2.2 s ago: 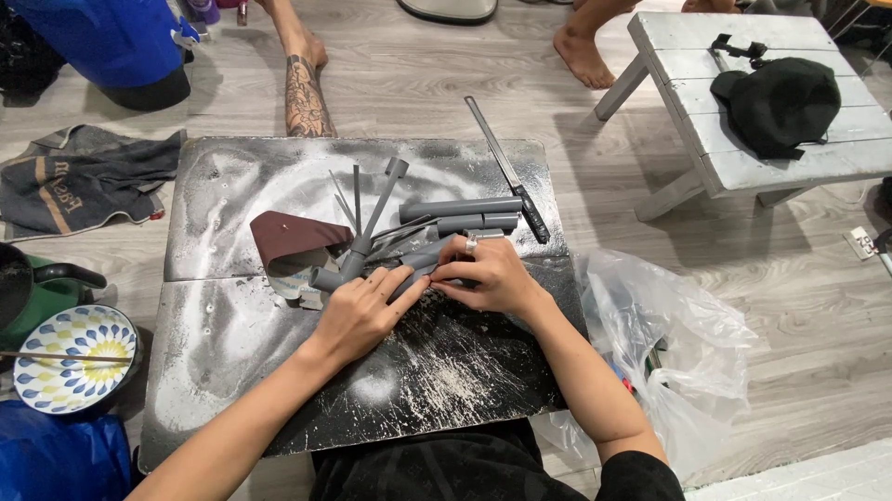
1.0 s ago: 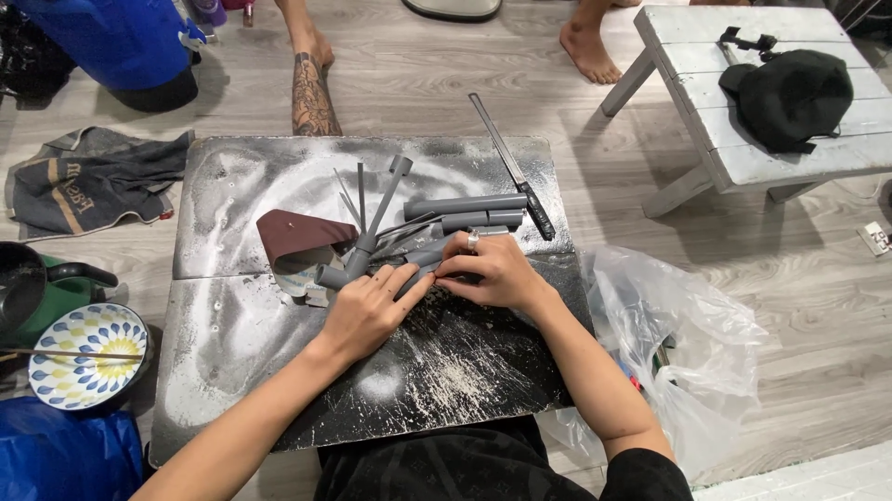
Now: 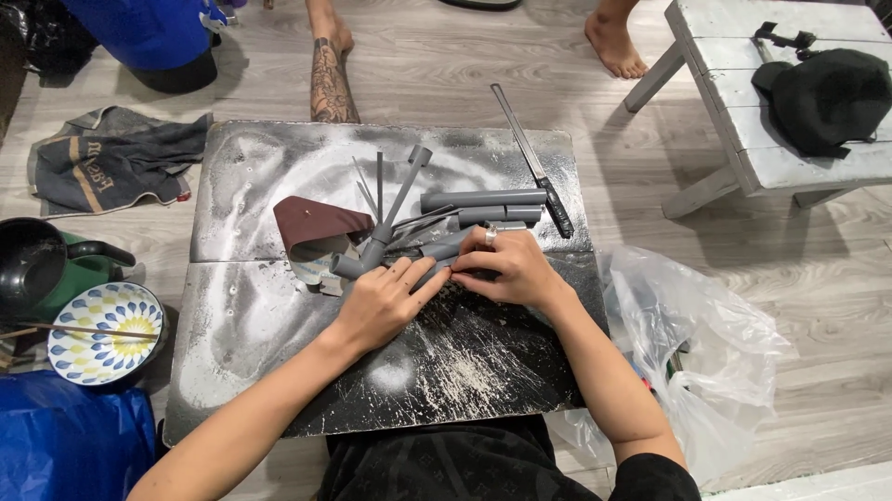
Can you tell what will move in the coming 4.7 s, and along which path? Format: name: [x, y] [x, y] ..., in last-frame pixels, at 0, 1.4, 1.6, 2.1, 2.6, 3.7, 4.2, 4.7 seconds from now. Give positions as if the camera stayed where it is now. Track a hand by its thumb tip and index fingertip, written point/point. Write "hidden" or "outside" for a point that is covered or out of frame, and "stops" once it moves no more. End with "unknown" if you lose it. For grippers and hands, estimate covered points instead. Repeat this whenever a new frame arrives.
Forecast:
left hand: [426, 276]/[444, 267] [417, 279]/[445, 266] [416, 280]/[445, 267] [415, 279]/[445, 267] stops

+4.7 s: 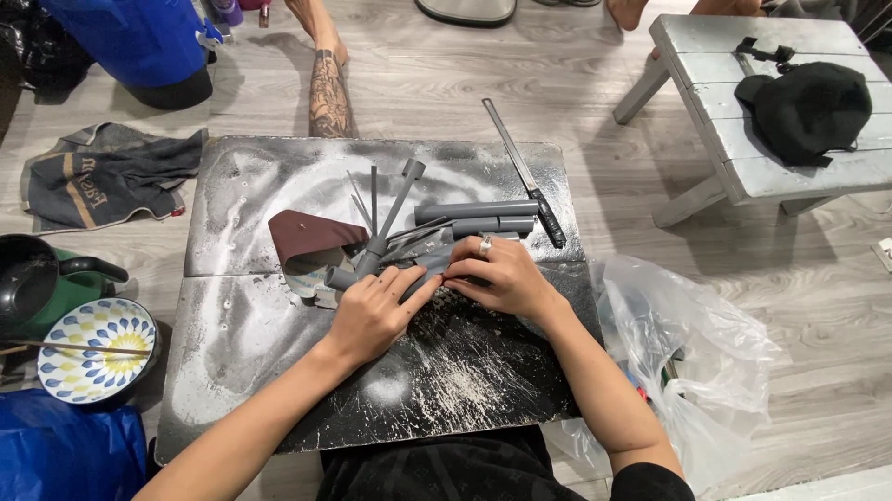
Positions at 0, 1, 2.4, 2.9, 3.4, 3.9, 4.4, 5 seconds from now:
small folded maroon sandpaper: [467, 280] [468, 280] [467, 280] [466, 279] [470, 275] [472, 248] stops
left hand: [401, 290]/[436, 274] [401, 291]/[435, 275] [404, 291]/[434, 276] [403, 292]/[433, 275] [408, 290]/[433, 270] [414, 281]/[428, 260] stops
right hand: [448, 278]/[448, 276] [448, 279]/[449, 277] [450, 279]/[450, 278] [450, 279]/[449, 277] [455, 276]/[457, 274] [470, 251]/[472, 246] stops

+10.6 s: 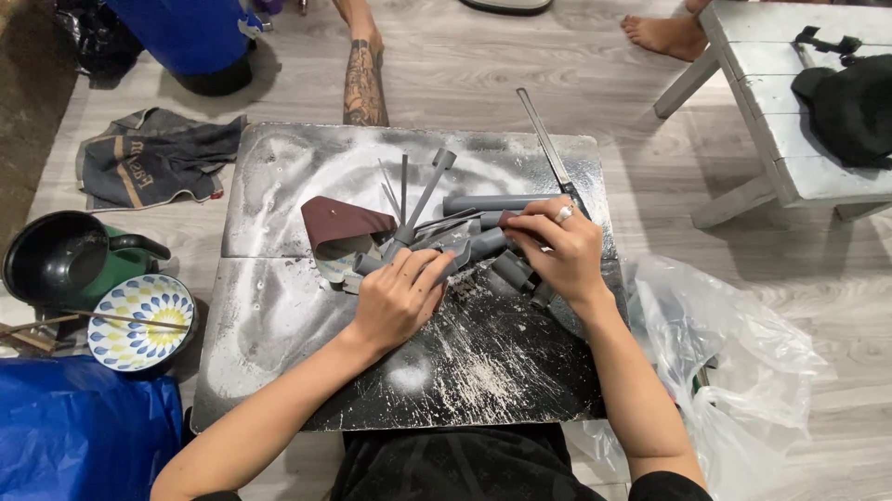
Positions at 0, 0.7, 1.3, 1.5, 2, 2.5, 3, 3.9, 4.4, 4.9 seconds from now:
short gray PVC pipe piece: [440, 273] [460, 281] [467, 282] [457, 281] [469, 281] [463, 276] stops
small folded maroon sandpaper: [513, 221] [516, 223] [518, 226] [518, 226] [520, 225] [518, 229] [511, 235] [502, 240] stops
left hand: [441, 273]/[449, 251] [457, 292]/[464, 272] [455, 293]/[464, 273] [451, 290]/[467, 273] [458, 290]/[466, 266] [454, 287]/[467, 267] [456, 287]/[468, 267] [453, 289]/[465, 268] [452, 288]/[459, 272] [454, 284]/[463, 263]
right hand: [509, 223]/[510, 221] [509, 228]/[514, 224] [511, 229]/[514, 228] [512, 229]/[514, 227] [509, 229]/[515, 225] [508, 234]/[513, 227] [502, 237]/[508, 231] [491, 241]/[499, 238] stops

